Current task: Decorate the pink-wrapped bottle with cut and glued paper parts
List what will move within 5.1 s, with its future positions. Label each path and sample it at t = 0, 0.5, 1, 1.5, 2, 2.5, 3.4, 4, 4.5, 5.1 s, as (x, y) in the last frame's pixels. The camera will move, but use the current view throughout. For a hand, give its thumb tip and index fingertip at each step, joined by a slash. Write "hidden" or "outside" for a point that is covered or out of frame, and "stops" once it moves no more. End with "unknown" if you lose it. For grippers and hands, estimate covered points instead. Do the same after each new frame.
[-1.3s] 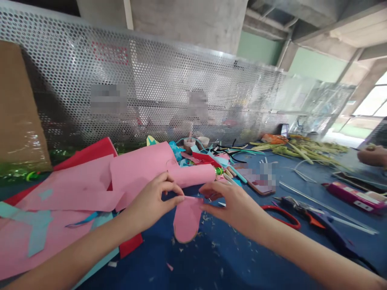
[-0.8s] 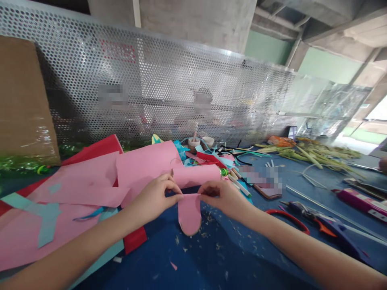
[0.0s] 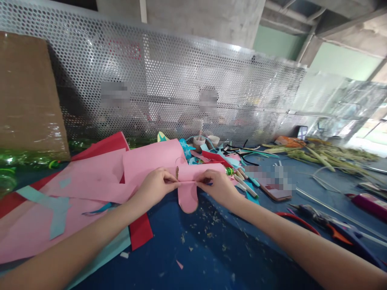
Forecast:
pink-wrapped bottle: (201, 171) (201, 171) (197, 165) (197, 163) (196, 164) (196, 164) (196, 166) stops
rounded pink paper wing: (188, 197) (186, 190) (185, 182) (185, 180) (186, 182) (185, 182) (186, 187) (187, 190) (186, 190) (186, 195)
left hand: (181, 184)/(179, 186) (180, 178)/(175, 180) (183, 169)/(180, 154) (182, 166)/(182, 160) (181, 167)/(182, 161) (183, 165)/(181, 160) (185, 172)/(182, 163) (184, 170)/(183, 164) (182, 177)/(183, 165) (185, 180)/(185, 165)
right hand: (199, 184)/(194, 183) (196, 178)/(193, 178) (194, 171)/(193, 172) (193, 170)/(193, 169) (193, 167)/(193, 169) (191, 166)/(194, 168) (193, 172)/(194, 173) (196, 173)/(194, 173) (196, 176)/(195, 176) (196, 179)/(195, 179)

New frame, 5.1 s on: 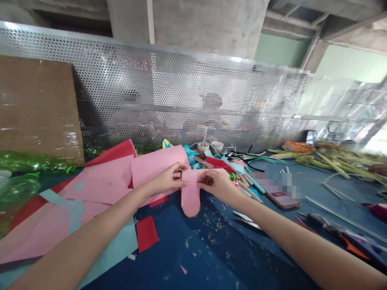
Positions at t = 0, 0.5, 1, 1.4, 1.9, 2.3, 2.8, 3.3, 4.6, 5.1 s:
pink-wrapped bottle: (201, 174) (204, 174) (205, 174) (206, 177) (208, 178) (207, 177) (206, 174) (202, 176) (206, 176) (206, 176)
rounded pink paper wing: (190, 200) (190, 199) (190, 199) (192, 201) (194, 205) (193, 205) (193, 164) (192, 161) (192, 158) (189, 158)
blue hot glue gun: (345, 236) (345, 236) (345, 236) (345, 236) (345, 236) (345, 236) (345, 236) (345, 236) (365, 241) (308, 212)
left hand: (189, 185)/(190, 170) (192, 188)/(193, 168) (193, 186)/(192, 168) (194, 188)/(192, 166) (196, 191)/(194, 168) (180, 193)/(194, 168) (189, 168)/(189, 166) (188, 168)/(186, 164) (191, 166)/(188, 164) (187, 169)/(184, 170)
right hand: (200, 185)/(199, 185) (202, 186)/(200, 185) (202, 182)/(201, 183) (216, 181)/(213, 183) (211, 200)/(203, 198) (207, 197)/(203, 198) (210, 183)/(205, 183) (202, 176)/(198, 175) (356, 247)/(378, 258) unknown

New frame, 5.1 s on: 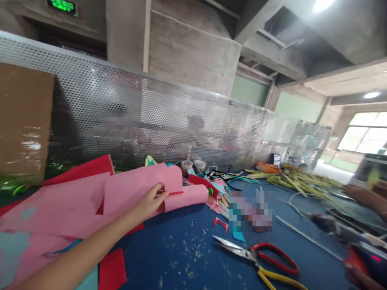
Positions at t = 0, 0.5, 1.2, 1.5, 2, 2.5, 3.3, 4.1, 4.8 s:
rounded pink paper wing: (174, 179) (175, 179) (177, 183) (176, 184) stops
blue hot glue gun: (276, 233) (211, 196) (200, 217) (196, 225) (194, 232) (192, 231) (192, 229) (185, 235) (193, 229)

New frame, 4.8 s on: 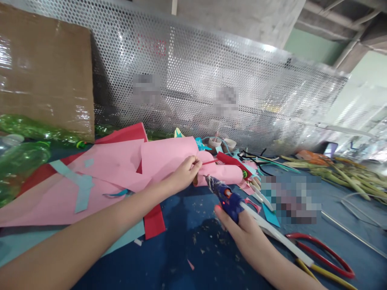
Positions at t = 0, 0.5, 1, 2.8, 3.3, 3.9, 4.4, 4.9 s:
rounded pink paper wing: (206, 157) (206, 157) (207, 156) (210, 152) (210, 154) (208, 155) (208, 166) (208, 165)
blue hot glue gun: (227, 200) (234, 197) (237, 194) outside outside stops
left hand: (202, 162)/(199, 168) (202, 162)/(199, 168) (202, 161)/(200, 167) (205, 156)/(201, 162) (204, 159)/(201, 163) (204, 160)/(201, 165) (201, 165)/(203, 156) (201, 164)/(202, 160)

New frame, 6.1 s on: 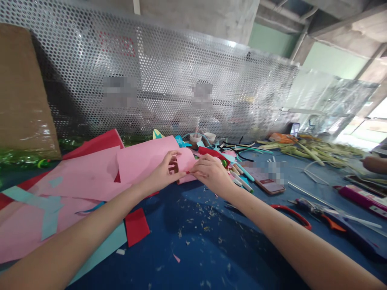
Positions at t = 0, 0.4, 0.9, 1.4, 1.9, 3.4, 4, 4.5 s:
pink-wrapped bottle: (197, 170) (198, 169) (197, 170) (197, 170) (197, 171) (198, 169) (200, 172) (207, 182)
left hand: (186, 172)/(181, 156) (185, 172)/(182, 156) (184, 171)/(182, 155) (184, 172)/(182, 154) (184, 173)/(183, 154) (187, 185)/(174, 143) (172, 188)/(178, 156) (172, 189)/(184, 175)
right hand: (189, 173)/(189, 176) (197, 170)/(196, 172) (195, 170)/(195, 172) (194, 171)/(195, 173) (194, 172)/(196, 174) (197, 166)/(194, 157) (208, 154)/(204, 166) (213, 175)/(213, 174)

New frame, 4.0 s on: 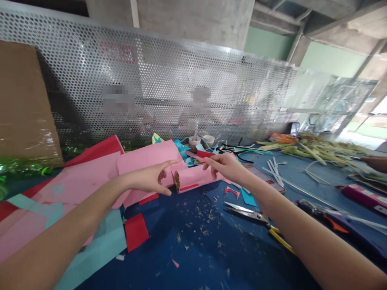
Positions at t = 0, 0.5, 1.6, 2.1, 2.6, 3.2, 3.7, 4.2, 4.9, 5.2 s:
pink-wrapped bottle: (198, 176) (206, 186) (200, 172) (206, 164) (209, 160) (199, 181) (200, 180) (200, 180) (195, 180) (187, 166)
rounded pink paper wing: (181, 168) (185, 169) (188, 149) (195, 142) (198, 140) (181, 163) (178, 166) (178, 166) (179, 165) (175, 145)
pink paper sheet: (148, 160) (148, 160) (148, 160) (148, 160) (148, 160) (148, 160) (146, 173) (135, 144) (98, 138) (95, 128)
left hand: (171, 193)/(177, 161) (171, 194)/(183, 180) (188, 198)/(196, 159) (190, 187)/(174, 147) unknown
right hand: (205, 158)/(202, 170) (212, 179)/(211, 177) (209, 182)/(202, 161) (214, 174)/(209, 157) (215, 171)/(212, 153) (206, 190)/(197, 167) (229, 229)/(213, 237) unknown

